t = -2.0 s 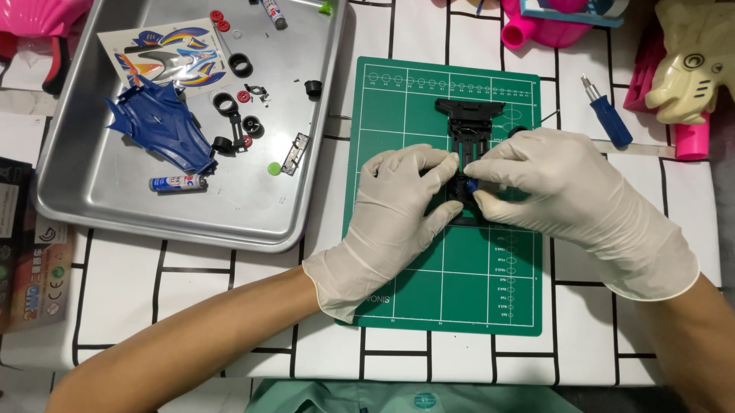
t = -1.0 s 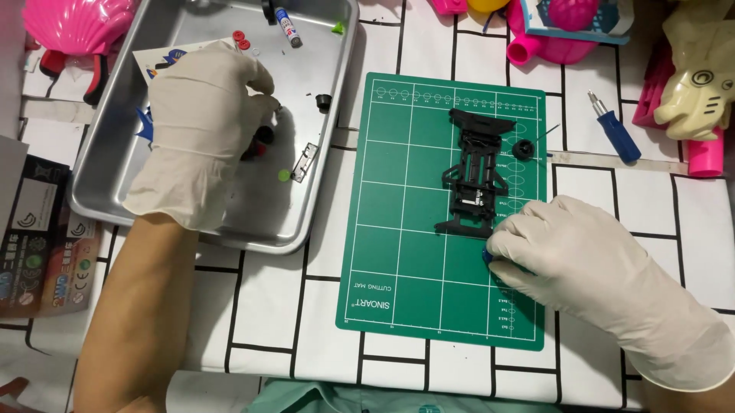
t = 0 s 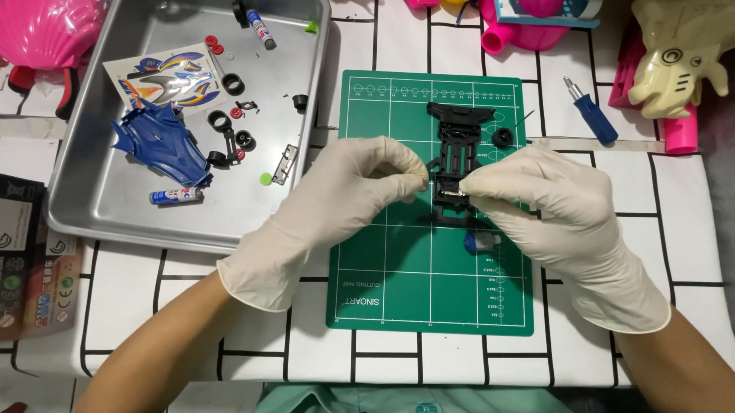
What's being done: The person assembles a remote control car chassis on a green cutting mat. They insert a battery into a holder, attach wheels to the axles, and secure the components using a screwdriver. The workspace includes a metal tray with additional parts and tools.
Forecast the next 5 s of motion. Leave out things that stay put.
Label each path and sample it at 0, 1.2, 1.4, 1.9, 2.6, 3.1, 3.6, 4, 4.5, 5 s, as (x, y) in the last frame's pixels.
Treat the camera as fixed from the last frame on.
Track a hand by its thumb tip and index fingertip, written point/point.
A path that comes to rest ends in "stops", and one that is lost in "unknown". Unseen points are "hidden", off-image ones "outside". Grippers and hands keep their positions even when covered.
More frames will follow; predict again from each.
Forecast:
left hand: (420, 185)/(421, 185) (459, 207)/(453, 176) (452, 195)/(448, 171) (452, 188)/(445, 171) (440, 234)/(435, 140) (445, 237)/(439, 141) (446, 238)/(440, 140) (444, 237)/(434, 139) stops
right hand: (468, 187)/(467, 189) (453, 196)/(460, 193) (449, 196)/(455, 194) (455, 185)/(459, 186) (470, 181)/(462, 162) (471, 163)/(466, 174) (484, 158)/(465, 175) (475, 158)/(462, 173) (459, 180)/(458, 156) (458, 186)/(452, 158)

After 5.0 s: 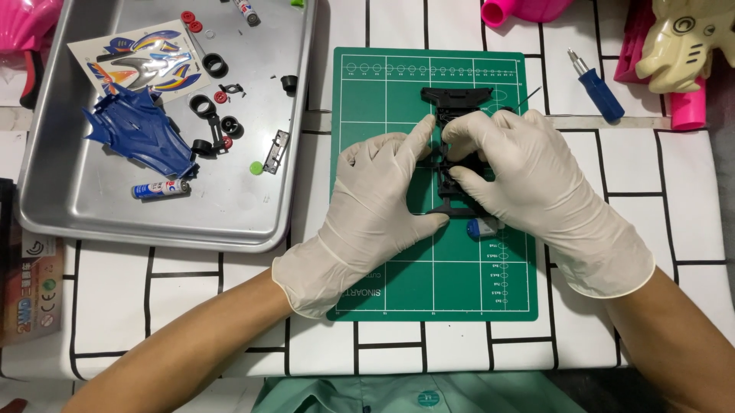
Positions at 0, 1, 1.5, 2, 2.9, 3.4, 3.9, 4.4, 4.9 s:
small silver motor with blue cap: (481, 227) (481, 227) (481, 227) (481, 227) (481, 227) (481, 228) (478, 231) (470, 154) (457, 166)
left hand: (446, 222)/(432, 119) (445, 222)/(433, 119) (446, 220)/(432, 120) (443, 215)/(428, 116) (438, 213)/(421, 107) (442, 217)/(417, 102) (431, 178)/(413, 102) (428, 172)/(441, 135) (450, 203)/(450, 146)
right hand: (457, 169)/(452, 138) (459, 170)/(442, 128) (459, 167)/(443, 131) (486, 158)/(454, 128) (493, 162)/(466, 134) (494, 240)/(495, 225) (488, 233)/(493, 228) (472, 155)/(477, 156) (459, 160)/(455, 162)

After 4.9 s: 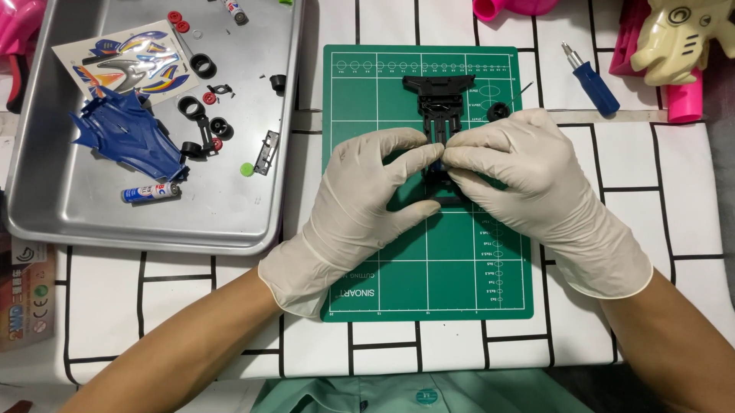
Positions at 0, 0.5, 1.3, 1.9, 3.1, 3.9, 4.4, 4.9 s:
left hand: (440, 201)/(437, 144) (436, 207)/(441, 151) (434, 204)/(441, 150) (434, 202)/(442, 153) (439, 200)/(439, 150) (439, 196)/(440, 154) (448, 201)/(440, 156) (260, 80)/(251, 83)
right hand: (447, 158)/(443, 159) (450, 160)/(438, 158) (449, 159)/(451, 160) (455, 164)/(448, 163) (452, 157)/(447, 157) (455, 172)/(447, 162) (453, 172)/(449, 162) (460, 165)/(458, 161)

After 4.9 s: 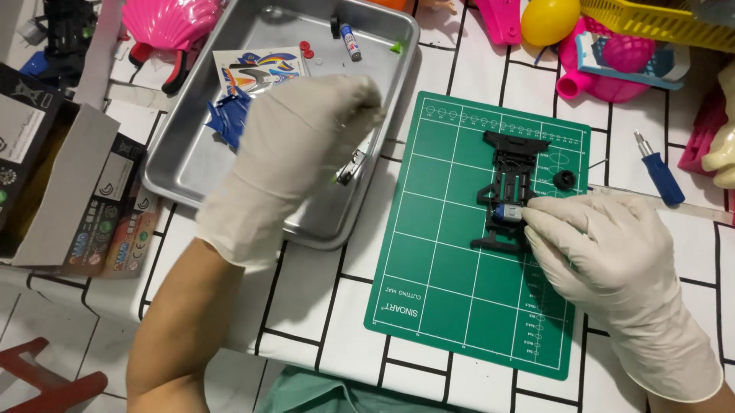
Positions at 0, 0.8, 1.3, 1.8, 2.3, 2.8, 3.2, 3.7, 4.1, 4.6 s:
black car chassis: (510, 193) (510, 193) (510, 193) (510, 193) (510, 193) (510, 193) (510, 196) (495, 209) stops
small silver motor with blue cap: (509, 212) (524, 221) stops
black cover plate with metal contacts: (350, 168) (348, 149) (366, 121) (434, 157) (512, 198) (522, 200) (545, 173) (512, 175) (511, 165) (509, 166)
left hand: (375, 110)/(367, 111) (338, 132)/(333, 135) (341, 135)/(352, 121) (400, 154)/(426, 134) (493, 194)/(508, 179) (508, 208)/(521, 171) (476, 252)/(476, 232) (453, 280)/(457, 259) (484, 207)/(497, 151) (476, 197)/(495, 152)
right hand: (526, 217)/(525, 213) (552, 195)/(553, 202) (577, 214)/(561, 196) (557, 202)/(557, 180) (539, 227)/(554, 206) (528, 215)/(535, 213) (552, 181)/(562, 179) (522, 184)/(523, 179) (522, 177)/(521, 171) (520, 179)/(519, 172)

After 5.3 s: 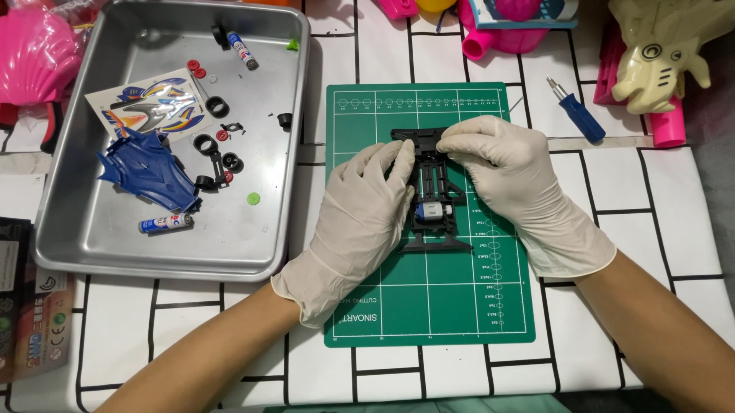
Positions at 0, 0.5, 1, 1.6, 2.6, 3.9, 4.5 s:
left hand: (406, 184)/(410, 139) (409, 186)/(409, 142) (410, 185)/(409, 144) (407, 183)/(405, 138) (412, 188)/(409, 141) (416, 190)/(411, 154) (430, 208)/(423, 202)
right hand: (446, 149)/(439, 145) (446, 149)/(438, 147) (467, 157)/(438, 146) (477, 163)/(440, 146) (486, 167)/(449, 142) (450, 172)/(450, 167) (430, 212)/(433, 206)

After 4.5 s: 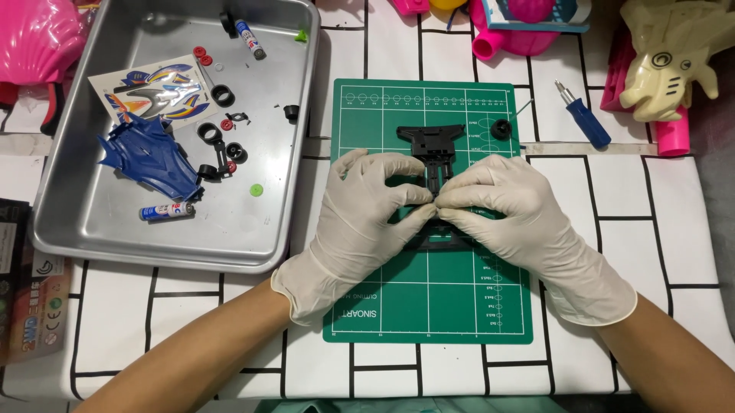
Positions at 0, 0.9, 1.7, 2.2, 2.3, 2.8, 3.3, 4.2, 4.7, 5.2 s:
black wheel with metal axle: (501, 130) (501, 130) (501, 130) (501, 130) (501, 130) (502, 130) (510, 154) hidden hidden hidden
left hand: (435, 206)/(429, 199) (447, 210)/(434, 206) (329, 152)/(334, 140) (260, 180)/(258, 184) (255, 184)/(258, 183) (253, 167)/(261, 151) (383, 199)/(399, 189) (443, 198)/(465, 206) (450, 192)/(440, 217) (472, 198)/(450, 217)
right hand: (434, 210)/(438, 204) (469, 174)/(470, 174) (535, 134)/(539, 125) (516, 139)/(526, 111) (512, 140)/(526, 107) (507, 124)/(506, 112) (505, 160)/(498, 149) (509, 219)/(484, 209) (508, 209)/(483, 210) (509, 212)/(484, 210)

